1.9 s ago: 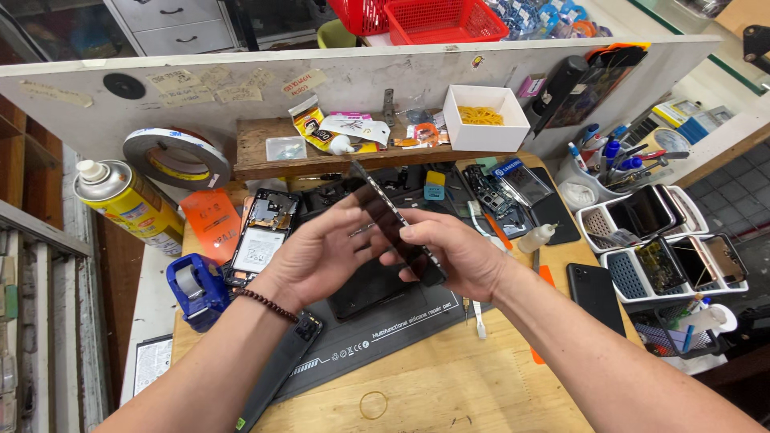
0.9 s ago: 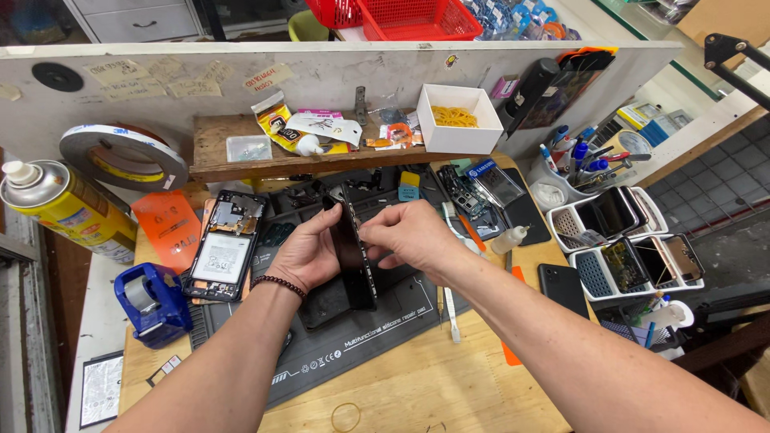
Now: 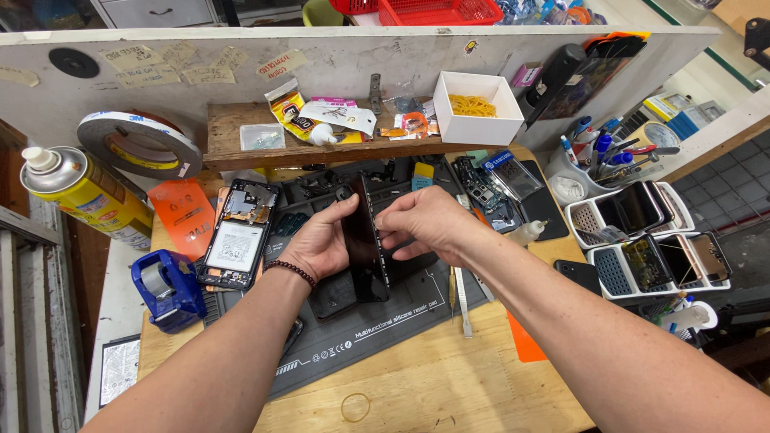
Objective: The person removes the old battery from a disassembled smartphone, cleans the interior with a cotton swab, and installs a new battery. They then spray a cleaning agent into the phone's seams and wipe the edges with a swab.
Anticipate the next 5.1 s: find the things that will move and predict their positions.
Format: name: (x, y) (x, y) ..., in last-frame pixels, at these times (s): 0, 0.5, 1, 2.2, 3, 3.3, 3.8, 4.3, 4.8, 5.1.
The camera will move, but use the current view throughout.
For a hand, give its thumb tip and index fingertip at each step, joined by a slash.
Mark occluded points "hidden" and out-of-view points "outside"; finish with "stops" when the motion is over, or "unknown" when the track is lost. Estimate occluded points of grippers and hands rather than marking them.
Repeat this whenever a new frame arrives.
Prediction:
opened smartphone with orange flex cable: (366, 238) (365, 237) (365, 239) (364, 239) (365, 239) (364, 239) (369, 235) (376, 222) (348, 235) (374, 234)
left hand: (352, 196)/(374, 199) (354, 196)/(372, 199) (354, 196)/(372, 199) (355, 196)/(374, 201) (355, 196)/(375, 201) (355, 197)/(373, 202) (356, 195)/(374, 198) (357, 198)/(353, 197) (355, 234)/(364, 222) (364, 215)/(370, 203)
right hand: (377, 223)/(379, 228) (376, 221)/(378, 227) (376, 221)/(378, 228) (377, 223)/(378, 228) (377, 223)/(378, 228) (377, 224)/(379, 229) (383, 217)/(382, 221) (397, 239)/(395, 223) (367, 253)/(371, 229) (389, 201)/(384, 200)

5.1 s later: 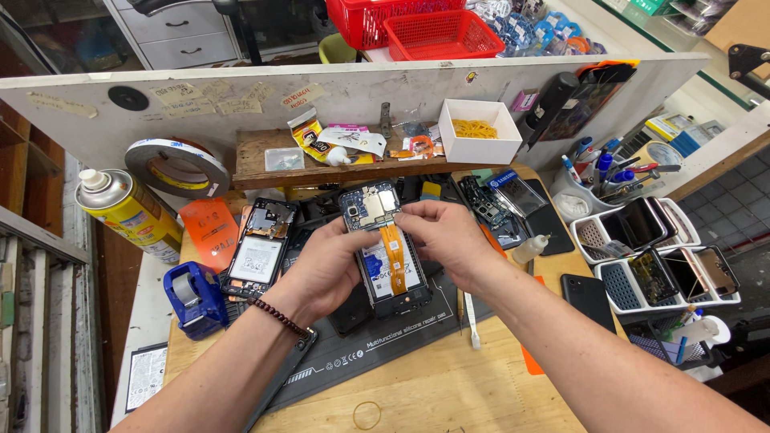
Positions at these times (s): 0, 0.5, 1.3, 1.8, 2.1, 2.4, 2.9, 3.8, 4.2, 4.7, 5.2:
opened smartphone with orange flex cable: (385, 249) (391, 256) (390, 253) (384, 248) (385, 247) (387, 248) (388, 241) (404, 239) (402, 235) (402, 241) (407, 233)
left hand: (376, 231)/(382, 220) (381, 222)/(393, 219) (377, 219)/(389, 219) (379, 218)/(384, 214) (385, 218)/(388, 210) (388, 220)/(389, 213) (377, 220)/(379, 212) (383, 267)/(390, 260) (380, 265)/(387, 259) (376, 273)/(386, 259) (370, 254)/(393, 256)
right hand: (400, 218)/(395, 218) (398, 209)/(401, 217) (407, 209)/(403, 212) (404, 218)/(399, 218) (405, 219)/(399, 217) (401, 219)/(399, 220) (401, 233)/(400, 239) (419, 234)/(413, 237) (423, 229)/(413, 232) (418, 230)/(408, 236) (419, 228)/(413, 228)

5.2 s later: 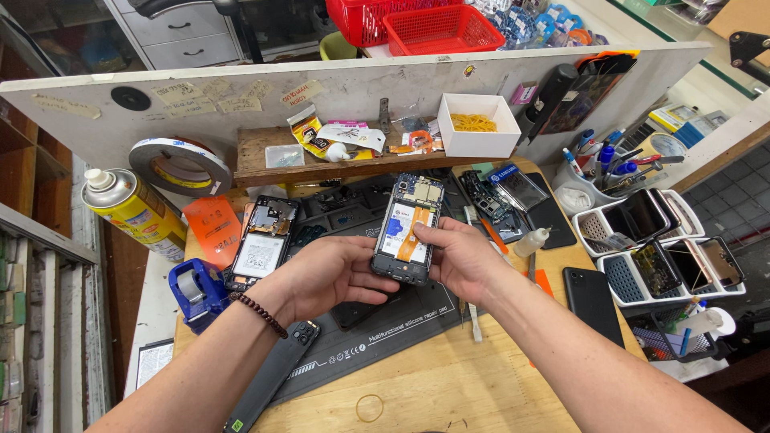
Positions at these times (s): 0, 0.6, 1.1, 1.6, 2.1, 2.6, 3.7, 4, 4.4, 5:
opened smartphone with orange flex cable: (408, 229) (409, 231) (390, 234) (360, 248) (308, 237) (302, 251) (160, 240) (153, 248) (119, 250) (98, 263)
white and teal toothbrush: (473, 220) (473, 220) (473, 220) (460, 211) (452, 205) (428, 175) (124, 187) (124, 187) (108, 192) outside
left hand: (371, 250)/(395, 252) (378, 249)/(397, 246) (386, 235)/(394, 229) (370, 240)/(380, 240) (307, 218)/(313, 221) (299, 230)/(308, 229) (144, 236)/(157, 232) (137, 244)/(151, 238) (106, 248)/(123, 238) (82, 249)/(101, 243)
right hand: (420, 224)/(414, 223) (423, 221)/(413, 224) (403, 224)/(398, 226) (412, 223)/(416, 225) (451, 217)/(455, 211) (424, 165)/(429, 159) (197, 190)/(172, 161) (197, 192)/(173, 165) (179, 190)/(156, 158) (79, 232)/outside

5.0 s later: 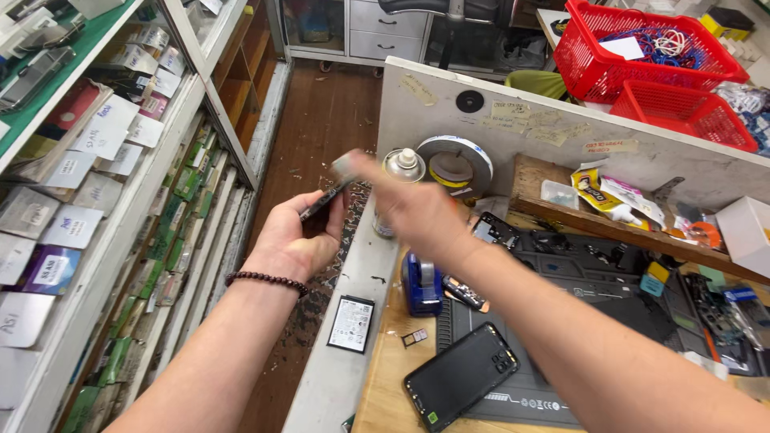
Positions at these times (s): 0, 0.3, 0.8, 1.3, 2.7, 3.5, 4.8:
opened smartphone with orange flex cable: (322, 204) (318, 201) (318, 208) (329, 201) (314, 218) (324, 209) (337, 199)
white and teal toothbrush: (345, 168) (376, 158) (348, 172) (406, 161) (333, 194) (361, 172) (403, 162)
left hand: (319, 189)/(331, 189) (320, 186)/(330, 181) (316, 189)/(328, 189) (329, 189)/(342, 187) (321, 195)/(331, 193) (328, 197)/(342, 197) (337, 188)/(352, 185)
right hand: (373, 187)/(348, 139) (384, 187)/(361, 142) (386, 187)/(365, 159) (421, 178)/(413, 146) (359, 210)/(329, 168) (384, 190)/(362, 162) (419, 177)/(409, 152)

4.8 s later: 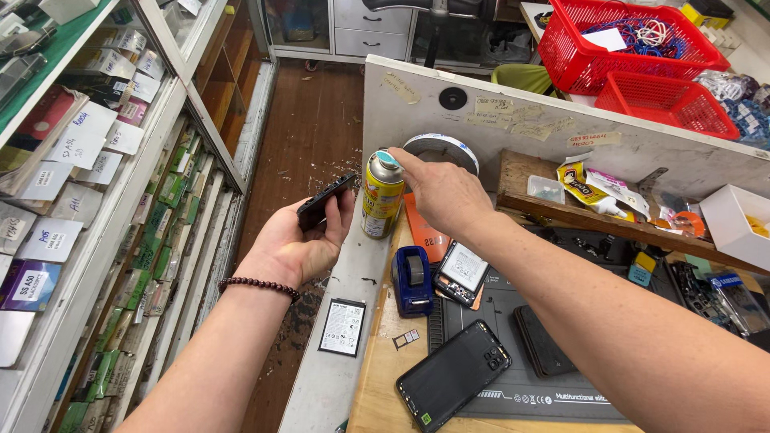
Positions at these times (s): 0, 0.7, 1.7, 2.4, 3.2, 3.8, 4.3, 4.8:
opened smartphone with orange flex cable: (325, 201) (308, 215) (309, 207) (324, 201) (330, 201) (319, 211) (371, 224) (486, 276)
white and teal toothbrush: (390, 161) (322, 190) (412, 136) (393, 165) (348, 145) (346, 178) (490, 277) (567, 329)
left hand: (324, 191)/(339, 187) (312, 199)/(322, 195) (305, 201)/(318, 196) (324, 194)/(339, 188) (327, 193)/(341, 190) (319, 199)/(333, 196) (365, 204)/(375, 208) (486, 242)/(504, 258)
right hand: (407, 176)/(396, 151) (343, 196)/(309, 150) (421, 158)/(414, 123) (407, 182)/(394, 151) (390, 194)/(358, 131) (369, 197)/(343, 151) (494, 289)/(494, 278) (626, 309)/(626, 304)

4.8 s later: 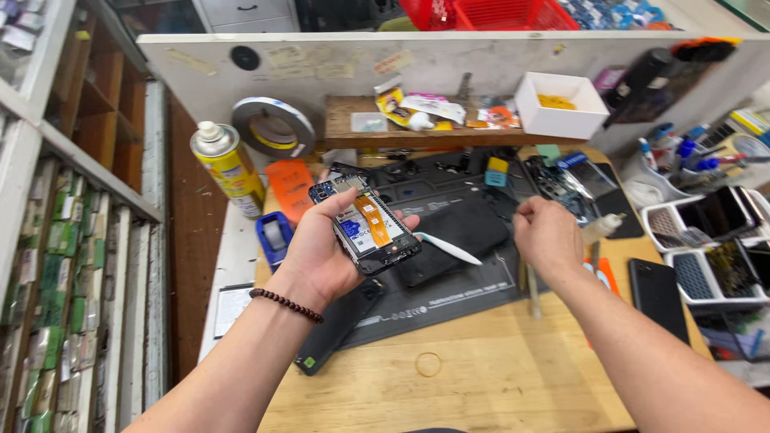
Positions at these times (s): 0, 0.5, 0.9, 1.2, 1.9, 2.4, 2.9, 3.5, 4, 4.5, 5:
opened smartphone with orange flex cable: (363, 223) (370, 216) (308, 218) (268, 224) (256, 225) (241, 228) (236, 233) (242, 235) (236, 231) (237, 231) (230, 232)
small thin metal tool: hidden (519, 209) (372, 177) (320, 204) (252, 221) (260, 206) (258, 209) (262, 206) (266, 204) hidden hidden
left hand: (350, 191)/(378, 201) (342, 179)/(387, 207) (258, 173)/(312, 173) (231, 196)/(278, 178) (225, 207)/(276, 183) (222, 211)/(269, 188) (221, 222)/(265, 197) (214, 218)/(266, 204) (222, 221)/(261, 193) (218, 218)/(268, 194) (181, 206)/(237, 208)
right hand: (517, 215)/(518, 211) (529, 220)/(533, 208) (379, 190)/(362, 189) (277, 211)/(270, 225) (259, 224)/(261, 233) (222, 221)/(231, 232) (227, 227)/(232, 238) (237, 234)/(241, 233) (230, 216)/(235, 229) (231, 227)/(238, 234) (231, 232)/(244, 237)

